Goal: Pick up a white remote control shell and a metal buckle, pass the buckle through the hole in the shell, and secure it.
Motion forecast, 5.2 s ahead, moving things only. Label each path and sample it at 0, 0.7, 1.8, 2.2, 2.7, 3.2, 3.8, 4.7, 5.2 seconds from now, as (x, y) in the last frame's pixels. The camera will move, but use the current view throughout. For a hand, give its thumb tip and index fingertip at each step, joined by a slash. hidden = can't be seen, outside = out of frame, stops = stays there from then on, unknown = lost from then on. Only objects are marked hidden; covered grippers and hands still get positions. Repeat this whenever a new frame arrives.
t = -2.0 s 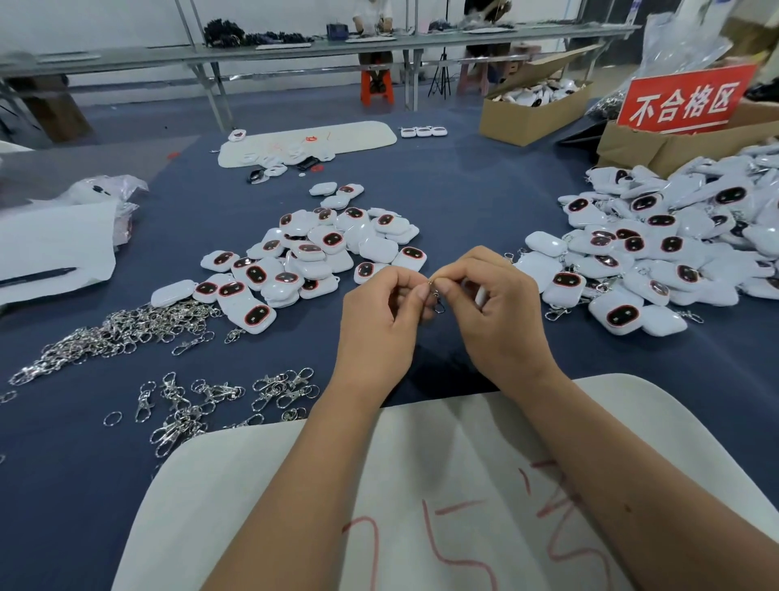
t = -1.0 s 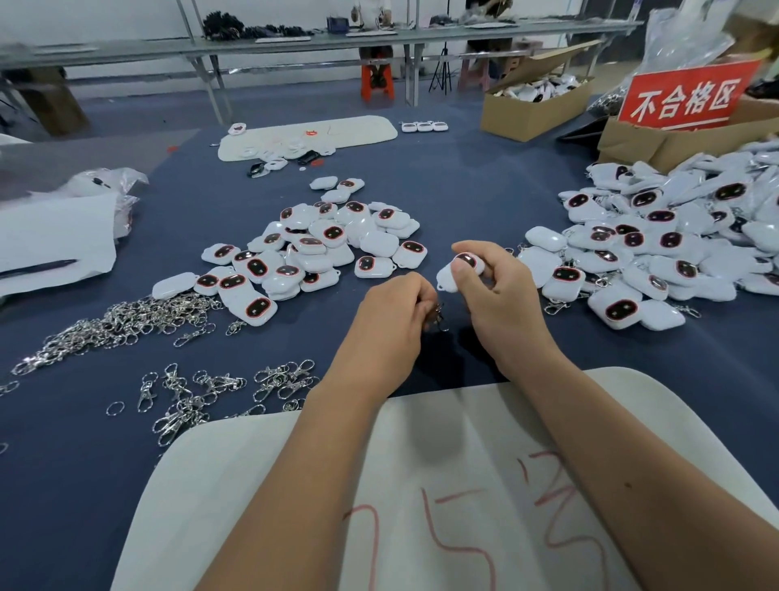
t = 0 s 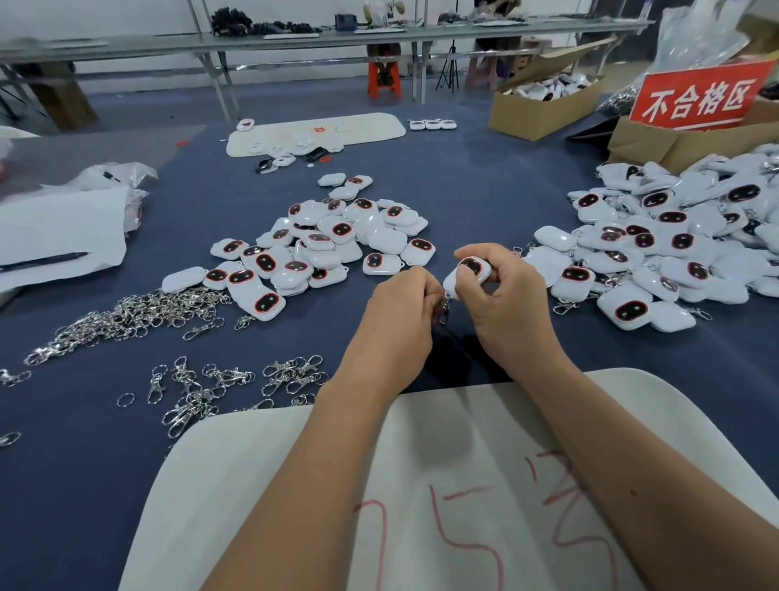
white remote control shell: (467, 274) (473, 272) (473, 267) (472, 272) (474, 268) (464, 267) (465, 263) (475, 262) (543, 248)
metal swivel buckle: (442, 311) (446, 291) (441, 286) (441, 277) (450, 277) (435, 276) (438, 280) (429, 289) (500, 262)
white remote control shell: (417, 251) (417, 251) (417, 251) (417, 251) (417, 251) (417, 251) (417, 251) (417, 251) (437, 267)
left hand: (421, 295)/(434, 306) (432, 281)/(442, 287) (439, 279)/(441, 276) (435, 280)/(436, 276) (439, 283)/(445, 275) (431, 282)/(429, 277) (434, 284)/(433, 277) (445, 291)/(448, 286) (464, 267)/(465, 254)
right hand: (468, 265)/(459, 258) (473, 263)/(471, 262) (470, 243)/(481, 261) (469, 241)/(484, 267) (478, 235)/(492, 265) (450, 264)/(468, 259) (461, 254)/(469, 256) (469, 247)/(475, 257) (522, 239)/(567, 226)

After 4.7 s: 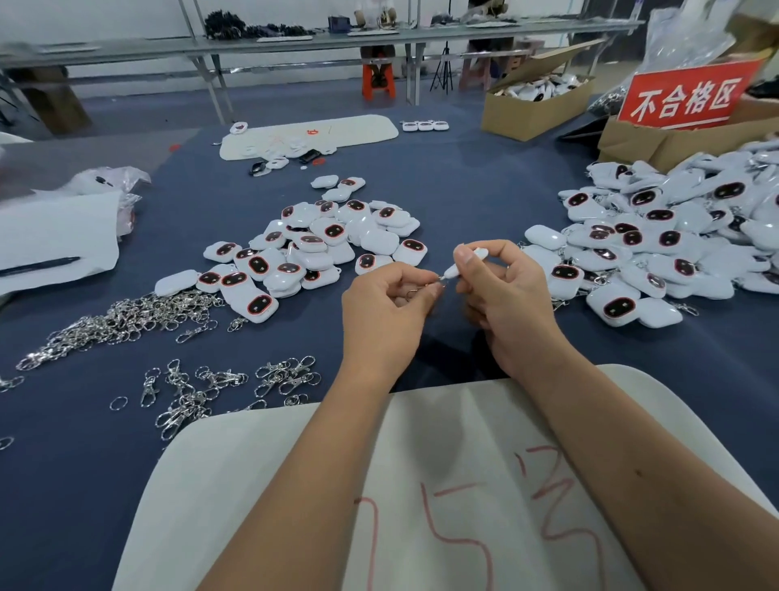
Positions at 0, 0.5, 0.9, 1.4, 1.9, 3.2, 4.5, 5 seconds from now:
white remote control shell: (465, 262) (534, 248) (554, 258) stops
metal swivel buckle: (420, 289) (490, 262) hidden hidden hidden hidden hidden hidden
white remote control shell: (410, 251) (429, 267) (442, 279) (419, 303) (413, 347) (341, 364) (434, 302) (442, 294)
metal swivel buckle: hidden hidden hidden hidden hidden (303, 400) (392, 297) (393, 294)
bunch of metal buckles: (286, 375) (286, 375) (286, 375) (286, 375) (301, 379) (358, 307) hidden hidden
left hand: (435, 291)/(438, 286) (454, 267)/(456, 254) (414, 296)/(439, 287) (318, 312)/(321, 312) (307, 405)/(296, 364) (343, 284)/(332, 290) (381, 291)/(386, 287) (383, 291)/(391, 286)
right hand: (459, 248)/(465, 257) (510, 239)/(555, 226) (458, 280)/(452, 254) (407, 316)/(410, 289) (370, 381)/(369, 361) (315, 393)/(318, 388) (385, 315)/(393, 297) (406, 286)/(397, 294)

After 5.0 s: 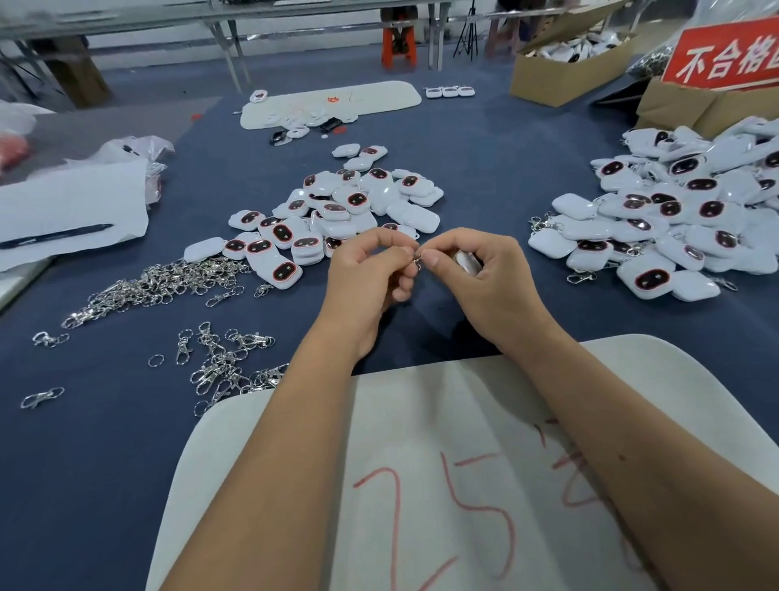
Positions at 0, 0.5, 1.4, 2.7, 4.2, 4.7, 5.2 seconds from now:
white remote control shell: (467, 262) (474, 257) (487, 250) (480, 255) (477, 261) (478, 236) (471, 245)
metal swivel buckle: (417, 262) (422, 254) (448, 260) (442, 261) (437, 247) (450, 279) (450, 279)
left hand: (406, 258)/(415, 253) (416, 255)/(420, 254) (433, 251)/(437, 253) (423, 248)/(437, 253) (416, 246)/(432, 253) (426, 264)/(441, 277) (424, 264)/(438, 276)
right hand: (430, 254)/(421, 261) (434, 255)/(431, 254) (451, 235)/(441, 249) (446, 244)/(438, 255) (439, 251)/(436, 245) (466, 230)/(470, 236) (462, 242)/(457, 235)

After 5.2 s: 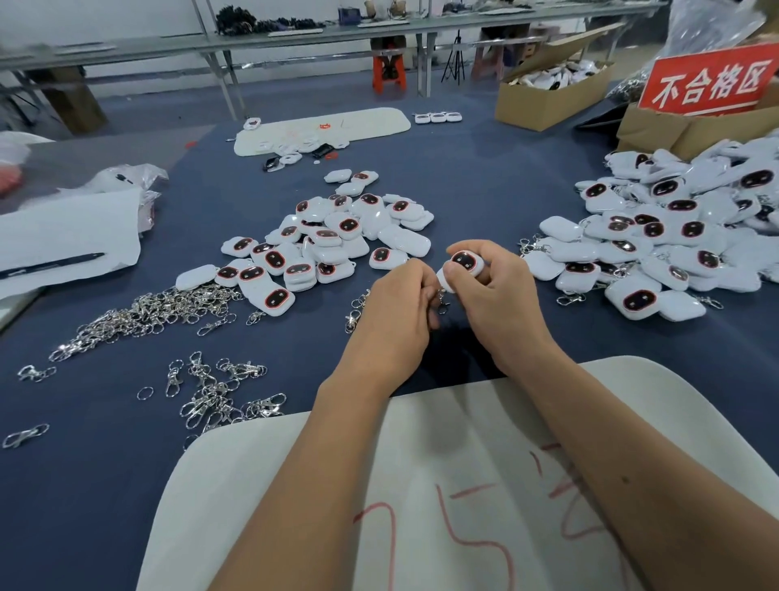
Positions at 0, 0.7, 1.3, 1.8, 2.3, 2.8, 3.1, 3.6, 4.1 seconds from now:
metal swivel buckle: (442, 303) (440, 303) (440, 294) (451, 293) (443, 297) (439, 304) (407, 287) (431, 268) (433, 266)
left hand: (415, 289)/(430, 301) (414, 301)/(433, 305) (416, 294)/(431, 298) (430, 284)/(442, 283) (430, 285)/(439, 286) (431, 283)/(440, 287) (443, 277)/(437, 273) (426, 276)/(428, 265) (430, 274)/(428, 265)
right hand: (452, 266)/(447, 260) (454, 263)/(453, 256) (458, 262)/(457, 264) (463, 258)/(458, 260) (461, 258)/(456, 257) (459, 258)/(462, 264) (460, 249)/(462, 255) (456, 254)/(457, 249) (457, 255)/(456, 246)

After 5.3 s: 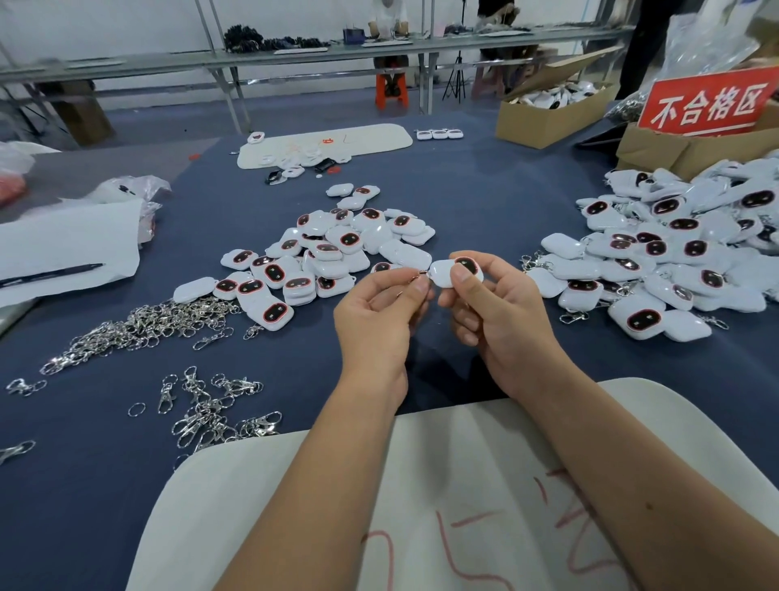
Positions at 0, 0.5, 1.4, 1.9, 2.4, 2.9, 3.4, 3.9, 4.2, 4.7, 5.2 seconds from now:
white remote control shell: (455, 272) (459, 280) (562, 249) (598, 279) (552, 303) stops
metal swivel buckle: (425, 279) (431, 301) (506, 260) (539, 289) (575, 319) stops
white remote control shell: (386, 269) (386, 269) (386, 269) (391, 272) (416, 309) (470, 325) (468, 328) (462, 335) stops
metal swivel buckle: hidden hidden hidden hidden hidden hidden (444, 297) (434, 295) (433, 297) (430, 286) (429, 286)
left hand: (425, 286)/(419, 277) (417, 300)/(434, 299) (488, 270)/(501, 257) (397, 297)/(393, 265) (404, 324)/(411, 301) (416, 303)/(415, 311) (411, 303)/(418, 297) (427, 303)/(428, 288) (427, 293)/(426, 295) (422, 293)/(425, 300) (417, 290)/(425, 300)
right hand: (453, 270)/(450, 264) (454, 270)/(451, 272) (536, 246)/(566, 224) (521, 284)/(574, 227) (418, 317)/(404, 294) (479, 273)/(466, 295) (459, 275)/(449, 294) (441, 287)/(430, 289) (440, 286)/(431, 291) (438, 287)/(425, 292) (435, 290)/(424, 290)

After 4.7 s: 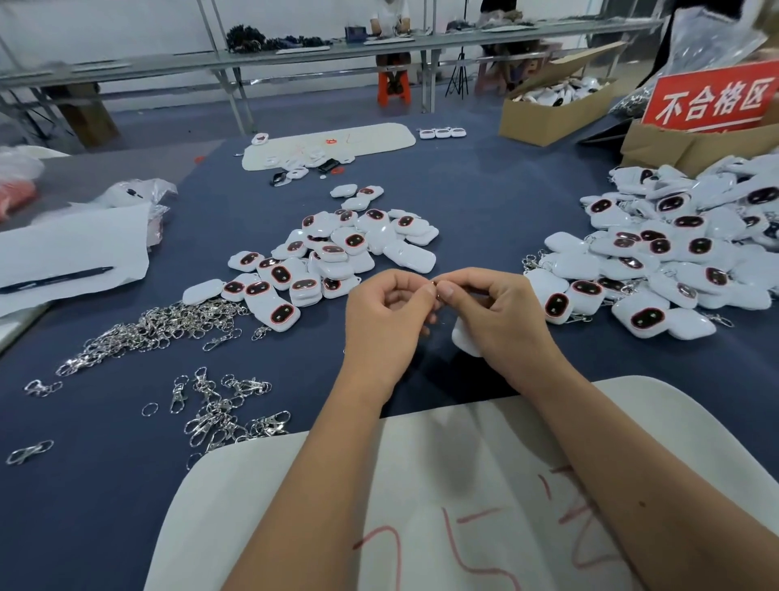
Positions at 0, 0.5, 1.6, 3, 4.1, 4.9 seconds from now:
white remote control shell: (466, 336) (465, 340) (475, 335) (466, 280) (475, 293) (479, 294)
metal swivel buckle: (435, 286) (433, 287) (440, 294) (429, 308) (446, 321) (454, 305)
left hand: (426, 293)/(430, 300) (421, 291)/(429, 300) (423, 295)/(434, 298) (406, 305)/(424, 309) (420, 317)/(440, 319) (444, 306)/(454, 303)
right hand: (442, 288)/(429, 293) (440, 291)/(428, 291) (446, 285)/(437, 288) (459, 284)/(458, 276) (472, 278)/(461, 303) (479, 285)/(471, 300)

